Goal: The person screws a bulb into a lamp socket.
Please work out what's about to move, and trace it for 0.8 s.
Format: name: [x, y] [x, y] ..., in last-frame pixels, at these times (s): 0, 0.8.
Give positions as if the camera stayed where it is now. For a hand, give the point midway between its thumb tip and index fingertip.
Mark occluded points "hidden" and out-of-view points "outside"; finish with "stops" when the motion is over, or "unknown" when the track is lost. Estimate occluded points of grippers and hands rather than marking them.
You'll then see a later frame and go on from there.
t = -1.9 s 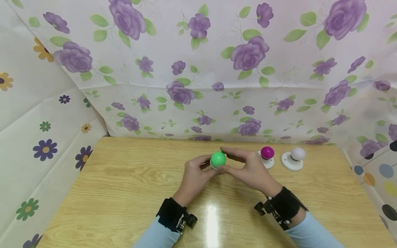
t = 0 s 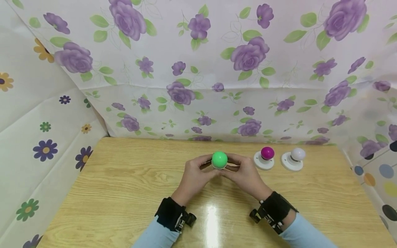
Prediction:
green bulb in white socket: [220, 161] [238, 154]
left hand: [216, 161] [193, 154]
right hand: [217, 162] [234, 156]

